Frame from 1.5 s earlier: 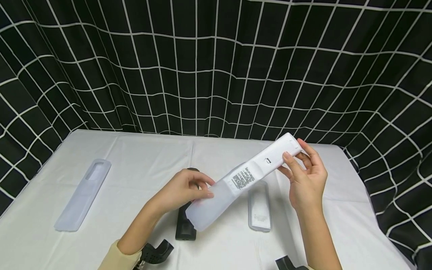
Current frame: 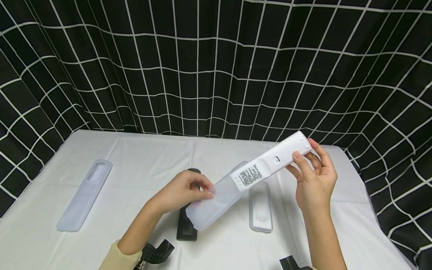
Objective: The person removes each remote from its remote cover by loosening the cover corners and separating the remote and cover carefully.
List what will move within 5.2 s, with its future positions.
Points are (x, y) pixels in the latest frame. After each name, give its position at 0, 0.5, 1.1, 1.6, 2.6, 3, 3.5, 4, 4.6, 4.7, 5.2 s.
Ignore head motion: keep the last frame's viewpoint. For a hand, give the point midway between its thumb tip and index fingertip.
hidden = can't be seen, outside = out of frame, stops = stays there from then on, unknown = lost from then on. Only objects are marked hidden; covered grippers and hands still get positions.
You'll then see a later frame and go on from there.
long white remote with QR code: (271, 161) (277, 160) (274, 164) (271, 170) (255, 180) (246, 186) (238, 190) (232, 193) (226, 198) (225, 198) (221, 201)
translucent silicone remote cover: (215, 198) (215, 197) (211, 192) (211, 188) (199, 188) (188, 184) (174, 181) (158, 186) (142, 190) (139, 192) (130, 195)
left hand: (222, 190) (222, 190) (219, 184) (219, 181) (208, 175) (199, 172) (185, 171) (170, 175) (155, 179) (153, 180) (143, 183)
right hand: (302, 144) (309, 143) (305, 146) (298, 146) (277, 151) (267, 155) (259, 158) (251, 161) (243, 165) (243, 166) (239, 168)

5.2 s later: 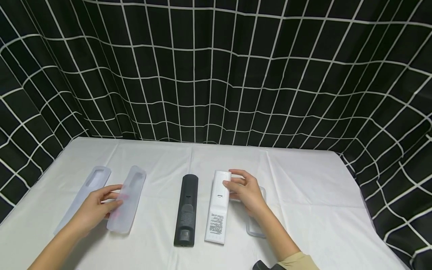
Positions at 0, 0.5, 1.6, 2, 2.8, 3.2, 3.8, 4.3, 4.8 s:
left hand: (141, 188) (135, 191) (131, 197) (131, 195) (155, 183) (170, 177) (195, 172) (214, 173) (233, 177)
right hand: (235, 173) (235, 175) (235, 178) (236, 178) (248, 175) (255, 174) (262, 172) (267, 172) (270, 174)

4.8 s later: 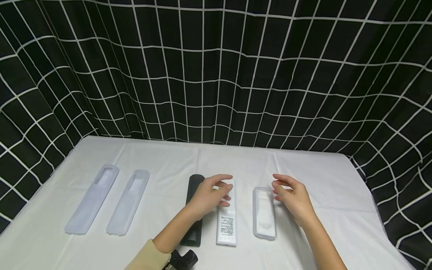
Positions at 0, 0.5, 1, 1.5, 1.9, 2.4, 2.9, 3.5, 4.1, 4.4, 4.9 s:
small white remote in translucent cover: (264, 213) (264, 213) (264, 213) (264, 213) (264, 213) (265, 213) (265, 214) (264, 210) (264, 207) (263, 203) (263, 201)
left hand: (240, 178) (252, 181) (261, 183) (264, 187) (264, 187) (265, 185) (264, 184) (263, 180) (264, 179) stops

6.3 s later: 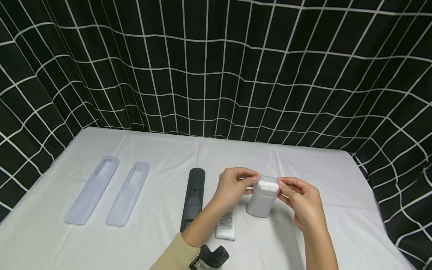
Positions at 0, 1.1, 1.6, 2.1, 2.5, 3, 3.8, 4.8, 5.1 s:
small white remote in translucent cover: (263, 197) (263, 196) (263, 196) (263, 196) (263, 196) (263, 196) (263, 196) (266, 190) (267, 187)

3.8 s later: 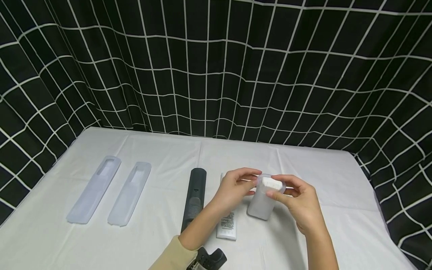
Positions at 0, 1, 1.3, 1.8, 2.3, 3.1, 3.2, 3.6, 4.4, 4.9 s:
small white remote in translucent cover: (265, 197) (268, 190) (268, 187) (267, 185) (267, 181) (263, 178) stops
left hand: (265, 173) (265, 177) (265, 177) (262, 176) (256, 170) (251, 164) (251, 163) (250, 164) (248, 160) (245, 159)
right hand: (274, 180) (282, 172) (285, 172) (287, 173) (286, 175) (282, 179) stops

